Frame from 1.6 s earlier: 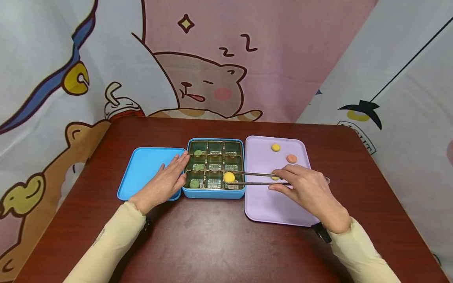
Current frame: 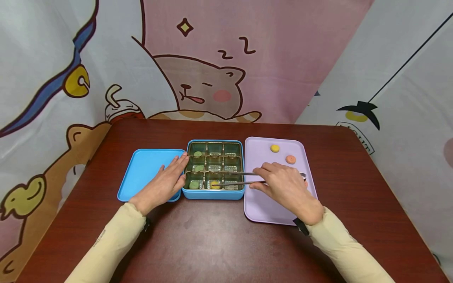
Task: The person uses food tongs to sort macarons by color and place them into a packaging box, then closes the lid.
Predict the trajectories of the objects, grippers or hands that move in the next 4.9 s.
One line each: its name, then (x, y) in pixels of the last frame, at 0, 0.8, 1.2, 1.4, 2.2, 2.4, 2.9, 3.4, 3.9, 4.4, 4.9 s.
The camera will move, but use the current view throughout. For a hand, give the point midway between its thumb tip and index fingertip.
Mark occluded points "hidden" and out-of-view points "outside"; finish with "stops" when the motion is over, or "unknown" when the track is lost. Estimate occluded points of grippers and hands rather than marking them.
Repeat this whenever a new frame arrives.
metal food tongs: (255, 178) (282, 176) (297, 178) (304, 180) (316, 183) stops
right hand: (258, 180) (286, 180) (304, 183) (312, 185) (321, 187) (321, 188) (320, 190) (319, 190) (319, 189) (319, 190) (316, 187)

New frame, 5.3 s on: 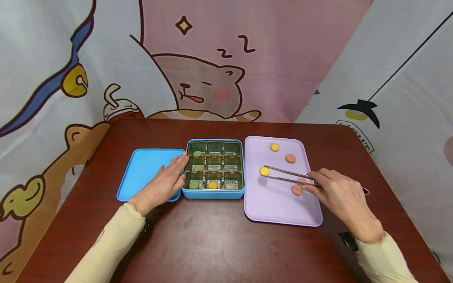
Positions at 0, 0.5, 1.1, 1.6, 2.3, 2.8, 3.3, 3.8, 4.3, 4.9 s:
metal food tongs: (309, 181) (296, 174) (278, 168) (266, 164) (255, 161) (252, 161) (253, 162) (271, 162) (297, 161) (309, 160)
yellow macaron: (264, 171) (250, 167) (234, 165) (223, 164) (215, 162) (213, 163) (212, 168) stops
right hand: (312, 184) (297, 176) (280, 171) (268, 169) (256, 164) (253, 164) (255, 165) (275, 165) (306, 167) (316, 165)

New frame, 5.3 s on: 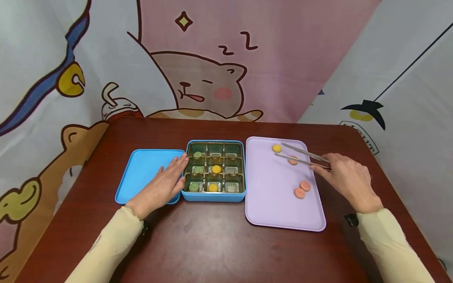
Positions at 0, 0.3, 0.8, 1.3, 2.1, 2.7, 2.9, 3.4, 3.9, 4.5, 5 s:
metal food tongs: (316, 161) (314, 159) (313, 159) (313, 158) (312, 158) (314, 161) (314, 162) (308, 162) (299, 161) (285, 156) (272, 153)
yellow macaron: (277, 148) (277, 148) (275, 149) (275, 148) (274, 150) (274, 150) (272, 151) (264, 152) (254, 151) (238, 149) (227, 149)
right hand: (324, 167) (321, 164) (319, 164) (319, 163) (319, 163) (320, 166) (320, 167) (312, 166) (302, 163) (288, 160) (277, 157)

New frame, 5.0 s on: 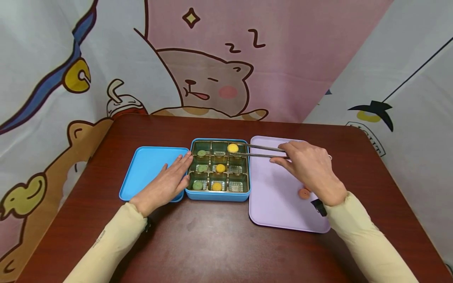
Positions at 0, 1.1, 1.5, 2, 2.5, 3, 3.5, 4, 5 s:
metal food tongs: (278, 153) (258, 149) (255, 147) (271, 151) (296, 164) (317, 172) (333, 172) (338, 173) (339, 172)
yellow macaron: (232, 148) (220, 148) (219, 152) stops
right hand: (282, 158) (265, 154) (262, 151) (278, 157) (305, 171) (330, 180) (345, 179) stops

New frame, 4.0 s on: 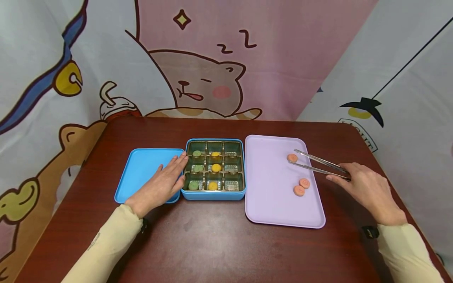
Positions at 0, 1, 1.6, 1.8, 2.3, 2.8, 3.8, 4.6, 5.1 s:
metal food tongs: (331, 169) (332, 168) (332, 169) (332, 169) (332, 169) (331, 170) (323, 174) (304, 180) (291, 183)
pink macaron: (292, 158) (292, 158) (292, 158) (292, 158) (292, 159) (290, 159) (279, 162) (257, 171) (244, 177)
right hand: (341, 175) (340, 176) (340, 176) (340, 176) (340, 176) (339, 177) (330, 181) (310, 185) (295, 186)

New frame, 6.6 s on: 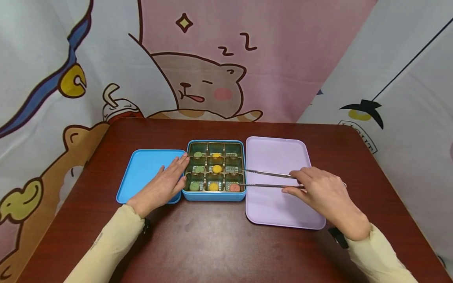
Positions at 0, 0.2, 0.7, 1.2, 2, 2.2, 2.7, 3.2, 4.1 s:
metal food tongs: (288, 182) (298, 182) (320, 188) (341, 199) (352, 210) (354, 212) (351, 210) (348, 207) (335, 196)
pink macaron: (299, 192) (299, 192) (299, 192) (299, 192) (299, 192) (299, 192) (299, 192) (299, 191) (287, 182)
right hand: (294, 186) (306, 189) (330, 196) (348, 207) (361, 217) (362, 219) (356, 217) (352, 215) (341, 202)

